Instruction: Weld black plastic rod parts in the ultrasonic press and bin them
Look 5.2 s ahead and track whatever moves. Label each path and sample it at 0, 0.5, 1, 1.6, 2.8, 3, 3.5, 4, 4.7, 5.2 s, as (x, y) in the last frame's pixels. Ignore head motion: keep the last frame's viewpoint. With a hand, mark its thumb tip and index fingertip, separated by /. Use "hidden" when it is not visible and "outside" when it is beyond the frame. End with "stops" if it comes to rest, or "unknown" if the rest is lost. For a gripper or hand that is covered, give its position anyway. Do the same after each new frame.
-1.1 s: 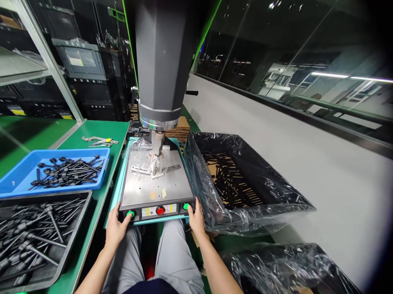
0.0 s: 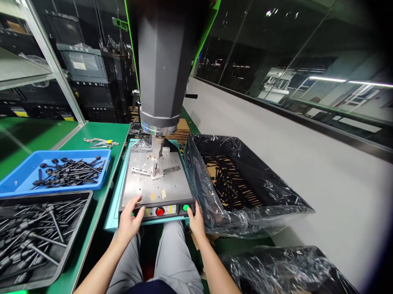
black plastic rod part: hidden hidden (155, 159) (157, 180) (192, 196) (221, 189) hidden hidden hidden hidden
clear plastic film sheet: (151, 157) (151, 157) (151, 157) (151, 157) (151, 157) (151, 157) (151, 157) (149, 160) (148, 166) (148, 170)
left hand: (142, 208)/(140, 195) (157, 173)/(148, 157) (155, 167)/(149, 153) (155, 186)/(152, 172) (134, 209)/(131, 205) (149, 225)/(147, 221) (156, 183)/(157, 179) (128, 161)/(128, 158) (123, 171)/(123, 169) (126, 176)/(126, 174)
right hand: (189, 208)/(194, 200) (164, 187)/(159, 184) (156, 155)/(155, 152) (158, 188)/(163, 181) (191, 192)/(190, 190) (218, 186)/(216, 185) (178, 181)/(179, 179) (169, 166)/(176, 164) (168, 178)/(176, 171) (170, 184)/(177, 177)

